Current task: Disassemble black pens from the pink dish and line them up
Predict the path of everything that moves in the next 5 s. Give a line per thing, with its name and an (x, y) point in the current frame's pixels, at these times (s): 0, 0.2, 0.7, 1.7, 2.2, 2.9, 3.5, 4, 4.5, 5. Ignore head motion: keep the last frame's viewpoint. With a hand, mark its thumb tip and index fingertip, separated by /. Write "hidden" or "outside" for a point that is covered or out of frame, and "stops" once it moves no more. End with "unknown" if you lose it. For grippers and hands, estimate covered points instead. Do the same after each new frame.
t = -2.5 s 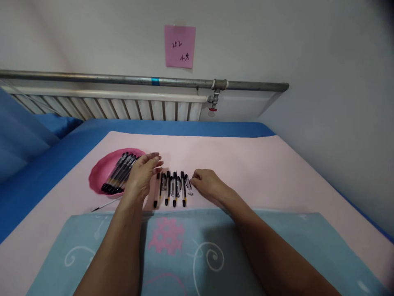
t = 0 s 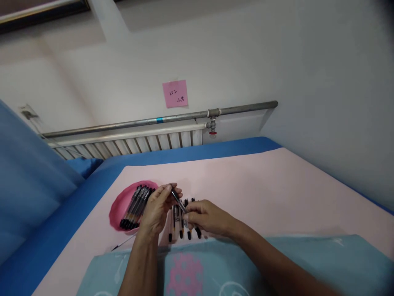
black pen with clear barrel: (184, 209) (185, 212) (187, 214) (188, 210) (188, 209) (186, 204) (206, 198) (206, 219) stops
clear and black pen cap: (175, 196) (148, 190) (153, 193) (164, 201) (163, 202) (153, 201) (144, 200) (153, 202) (165, 207) hidden
thin ink refill: hidden hidden hidden hidden hidden hidden (155, 194) (169, 202) (182, 209) (196, 209)
left hand: (172, 185)/(176, 184) (145, 183)/(146, 184) (173, 190)/(177, 189) (170, 187)/(173, 186) (169, 187)/(172, 185) unknown
right hand: (187, 217)/(189, 224) (187, 220)/(192, 226) (187, 215)/(190, 225) (189, 202)/(187, 210) (185, 203)/(184, 213) (187, 207)/(190, 207) (208, 197)/(209, 201) (212, 209)/(208, 210) (206, 207)/(204, 210) (201, 212)/(200, 215)

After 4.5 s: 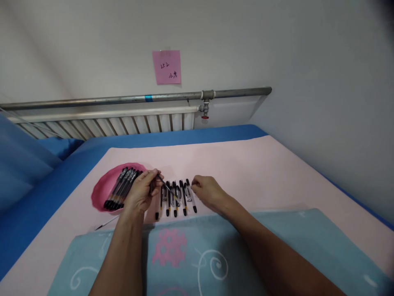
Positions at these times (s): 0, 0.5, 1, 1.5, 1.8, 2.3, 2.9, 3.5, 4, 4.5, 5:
clear and black pen cap: (151, 187) hidden hidden hidden hidden (171, 194) (188, 182) (195, 190) stops
thin ink refill: (169, 189) (183, 189) (197, 192) hidden hidden hidden hidden hidden (194, 196) stops
black pen with clear barrel: hidden hidden hidden hidden hidden hidden hidden hidden hidden (121, 181) (132, 174)
left hand: (160, 170)/(159, 173) (164, 170)/(162, 171) (174, 176)/(170, 178) (181, 180)/(177, 181) (187, 180)/(182, 187) (179, 183)/(179, 177) (186, 176)/(183, 170) (166, 169)/(167, 168) (116, 174)/(117, 173) (124, 177)/(121, 178) (132, 165)/(133, 166)
right hand: (193, 188)/(191, 190) (188, 192)/(187, 194) (197, 196)/(195, 193) (188, 185)/(185, 185) (187, 187)/(185, 188) (202, 200)/(198, 202) (189, 186)/(187, 183) (196, 189)/(193, 186) (197, 186)/(193, 187) (197, 186)/(194, 187) (193, 179)/(190, 183)

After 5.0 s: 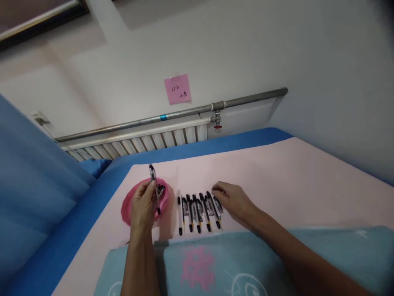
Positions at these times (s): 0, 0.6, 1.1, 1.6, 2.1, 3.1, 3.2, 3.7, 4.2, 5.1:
black pen with clear barrel: (155, 189) (199, 206) (204, 208) (201, 205) (202, 205) (201, 200) (202, 199) (205, 203) (224, 207) (223, 211)
clear and black pen cap: (152, 172) (184, 188) (176, 194) (175, 194) (175, 193) (165, 195) (163, 196) (158, 194) (163, 195) (184, 194)
thin ink refill: hidden hidden hidden hidden hidden (185, 188) (186, 185) (178, 190) (182, 192) (208, 204)
left hand: (155, 181)/(156, 181) (177, 180)/(179, 180) (186, 186)/(190, 183) (186, 184)/(189, 184) (184, 184)/(188, 182) (167, 182)/(168, 183) (169, 184)/(168, 184) (165, 182)/(163, 183) (170, 183)/(168, 185) (198, 190)/(196, 190)
right hand: (213, 192)/(210, 196) (202, 211)/(202, 217) (205, 210)/(207, 219) (200, 209)/(203, 210) (200, 201)/(202, 210) (202, 203)/(206, 204) (204, 201)/(206, 203) (211, 203)/(208, 206) (225, 204)/(224, 207) (213, 207)/(208, 209)

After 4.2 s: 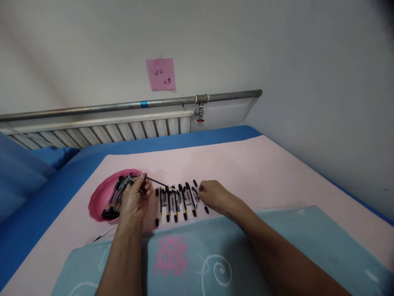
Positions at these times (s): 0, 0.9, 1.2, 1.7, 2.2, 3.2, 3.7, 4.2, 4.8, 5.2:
clear and black pen cap: (138, 187) (161, 185) (159, 186) (159, 186) (158, 186) (175, 191) (170, 189) (191, 197) (201, 196) (201, 195)
thin ink refill: (160, 183) (186, 195) (199, 191) (201, 194) (200, 198) stops
left hand: (147, 174)/(145, 177) (176, 181)/(174, 181) (170, 181)/(173, 180) (170, 181)/(172, 181) (170, 181)/(172, 181) (183, 183)/(189, 182) (183, 184)/(184, 187) (190, 183)/(200, 183) (151, 172)/(156, 172) (101, 186)/(101, 184)
right hand: (202, 193)/(201, 196) (189, 196)/(185, 199) (202, 192)/(199, 194) (196, 183)/(190, 177) (195, 185)/(193, 186) (185, 195)/(179, 194) (207, 209)/(203, 211) (191, 203)/(185, 200) (203, 196)/(204, 198) (205, 193)/(202, 196)

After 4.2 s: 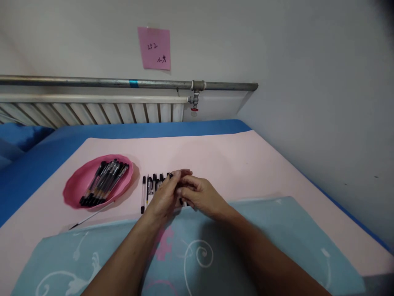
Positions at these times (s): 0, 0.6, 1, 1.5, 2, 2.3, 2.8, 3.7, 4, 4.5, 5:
clear and black pen cap: (180, 185) (190, 184) stops
black pen with clear barrel: hidden hidden hidden (102, 177) (159, 172) (173, 183) (171, 193) (170, 191) (171, 190) (172, 194) (177, 196)
clear and black pen cap: hidden hidden hidden hidden (153, 150) (163, 164) (141, 181) (143, 182) (144, 182) (144, 182) (136, 180)
left hand: (180, 171)/(190, 172) (138, 158)/(144, 158) (78, 171)/(79, 168) (110, 175)/(107, 176) (156, 167)/(154, 167) (160, 163)/(165, 161) (147, 165)/(152, 164) (152, 168)/(155, 167) (152, 168)/(155, 167) (154, 168)/(156, 167) (144, 163)/(145, 163)
right hand: (180, 191)/(173, 188) (192, 185)/(193, 186) (194, 181)/(191, 184) (194, 179)/(193, 184) (178, 183)/(173, 185) (174, 194)/(173, 197) (174, 199)/(176, 210) (174, 196)/(173, 197) (172, 198)/(174, 197) (174, 189)/(171, 196) (175, 197)/(173, 198)

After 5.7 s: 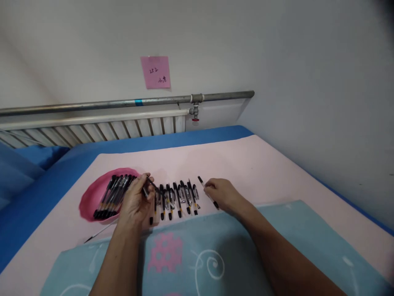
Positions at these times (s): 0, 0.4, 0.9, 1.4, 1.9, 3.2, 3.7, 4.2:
black pen with clear barrel: (208, 192) (201, 196) stops
clear and black pen cap: (146, 192) (153, 193) (168, 199) (161, 198) (167, 202) hidden (189, 194) (206, 189)
thin ink refill: (160, 192) (172, 201) (189, 204) (203, 189) (203, 194) stops
left hand: (148, 175)/(147, 175) (159, 177)/(159, 177) (177, 182)/(176, 183) (170, 182)/(168, 181) (178, 186)/(175, 187) (183, 190)/(182, 188) (191, 187)/(190, 183) (170, 178)/(172, 176)
right hand: (207, 188)/(204, 190) (201, 189)/(199, 191) (190, 204)/(187, 205) (210, 192)/(206, 194) (204, 190)/(200, 192) (214, 202)/(209, 205) (187, 200)/(185, 202) (205, 189)/(205, 189)

